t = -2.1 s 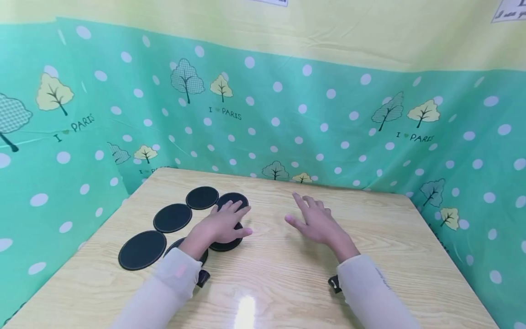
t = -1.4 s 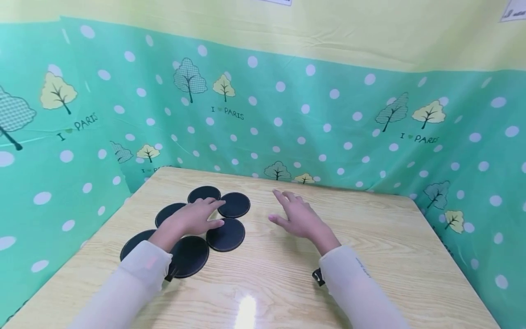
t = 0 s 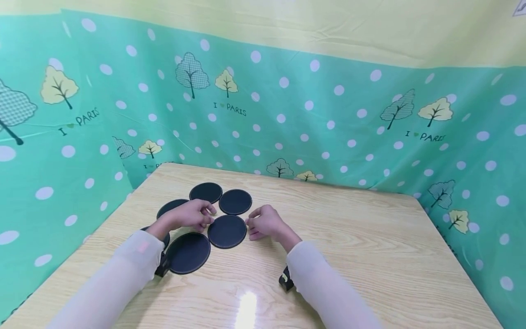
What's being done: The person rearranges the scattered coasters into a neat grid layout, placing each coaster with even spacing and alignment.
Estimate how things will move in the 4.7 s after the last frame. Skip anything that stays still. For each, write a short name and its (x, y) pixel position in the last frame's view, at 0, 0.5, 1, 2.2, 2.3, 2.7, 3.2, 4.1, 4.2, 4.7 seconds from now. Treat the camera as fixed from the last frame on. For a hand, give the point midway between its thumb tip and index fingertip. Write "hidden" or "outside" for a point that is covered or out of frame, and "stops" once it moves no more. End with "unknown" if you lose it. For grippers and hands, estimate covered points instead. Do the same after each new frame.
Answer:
round black coaster: (227, 231) (227, 231) (226, 231) (248, 210) (251, 209) (263, 204) (275, 201) (288, 200) (288, 200) (288, 206)
left hand: (209, 220) (210, 222) (211, 223) (231, 201) (234, 200) (246, 196) (259, 193) (272, 193) (272, 194) (272, 199)
right hand: (243, 222) (242, 225) (240, 229) (263, 206) (266, 205) (277, 200) (289, 196) (300, 197) (300, 198) (299, 204)

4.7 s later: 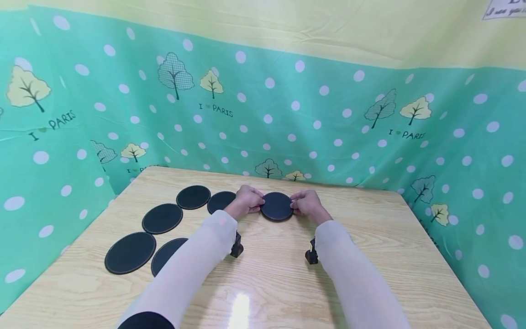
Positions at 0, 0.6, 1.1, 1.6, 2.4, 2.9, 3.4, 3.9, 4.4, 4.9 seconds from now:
left hand: (261, 200) (260, 205) (260, 205) (260, 206) (252, 203) (238, 201) (221, 199) (208, 198) (205, 197) (203, 198)
right hand: (288, 204) (288, 207) (288, 209) (288, 210) (283, 201) (266, 199) (251, 198) (240, 202) stops

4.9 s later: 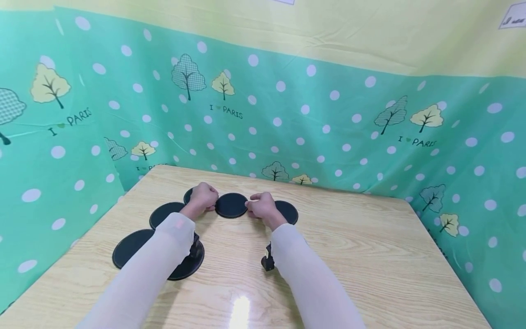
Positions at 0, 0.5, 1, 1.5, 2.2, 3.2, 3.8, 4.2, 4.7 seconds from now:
round black coaster: (232, 206) (233, 206) (233, 202) (238, 197) (252, 196) (276, 196) (292, 200) (300, 203) (307, 208)
left hand: (211, 198) (213, 200) (216, 196) (220, 193) (234, 191) (259, 192) (275, 197) (283, 200) (289, 205)
right hand: (244, 201) (245, 203) (246, 202) (251, 196) (265, 194) (291, 194) (306, 197) (314, 200) (321, 203)

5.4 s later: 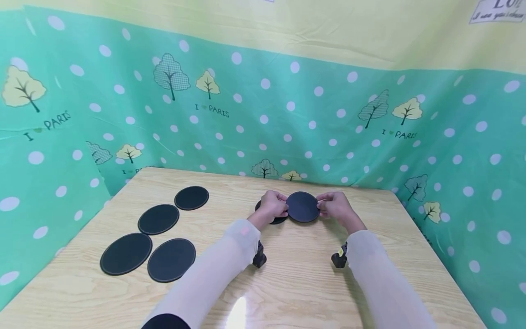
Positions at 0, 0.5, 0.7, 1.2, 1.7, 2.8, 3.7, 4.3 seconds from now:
left hand: (286, 205) (287, 207) (287, 207) (288, 208) (283, 210) (290, 210) (279, 202) (254, 195)
right hand: (316, 203) (318, 209) (317, 210) (318, 211) (318, 213) (319, 216) (311, 206) (288, 202)

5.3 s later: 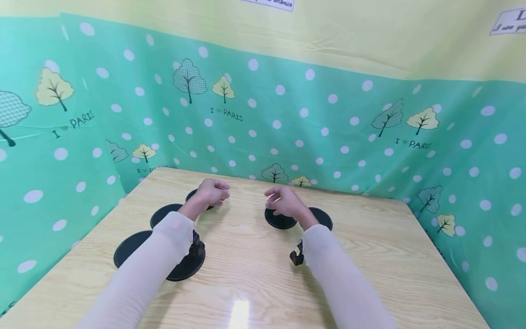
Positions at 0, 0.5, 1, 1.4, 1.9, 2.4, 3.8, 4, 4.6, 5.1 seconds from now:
round black coaster: (201, 199) (201, 199) (201, 199) (202, 198) (206, 202) (210, 205) (214, 200) (216, 198) (227, 196) (236, 195)
left hand: (224, 192) (203, 188) (192, 188) (189, 192) (195, 196) (200, 199) (202, 193) (204, 191) (213, 189) (221, 190)
right hand: (262, 201) (249, 200) (240, 202) (236, 203) (229, 205) (225, 205) (225, 202) (228, 199) (238, 195) (248, 194)

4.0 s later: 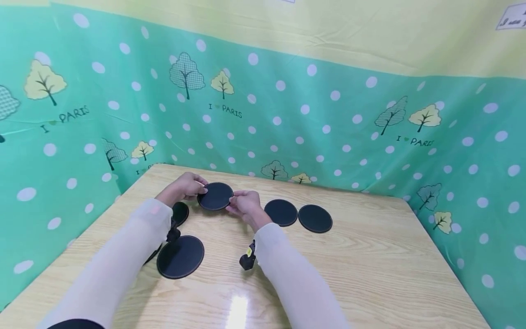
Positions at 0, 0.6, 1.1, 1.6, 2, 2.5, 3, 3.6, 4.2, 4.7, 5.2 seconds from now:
round black coaster: (215, 196) (226, 194) (235, 194) (246, 193) (256, 193) (268, 192) (279, 195) (291, 195) (306, 198) (319, 202) (333, 208)
left hand: (203, 189) (212, 187) (220, 188) (231, 187) (241, 187) (253, 187) (264, 189) (276, 190) (290, 193) (303, 199) (317, 204)
right hand: (227, 198) (237, 193) (247, 192) (258, 191) (267, 190) (282, 189) (293, 190) (306, 191) (321, 194) (334, 198) (348, 203)

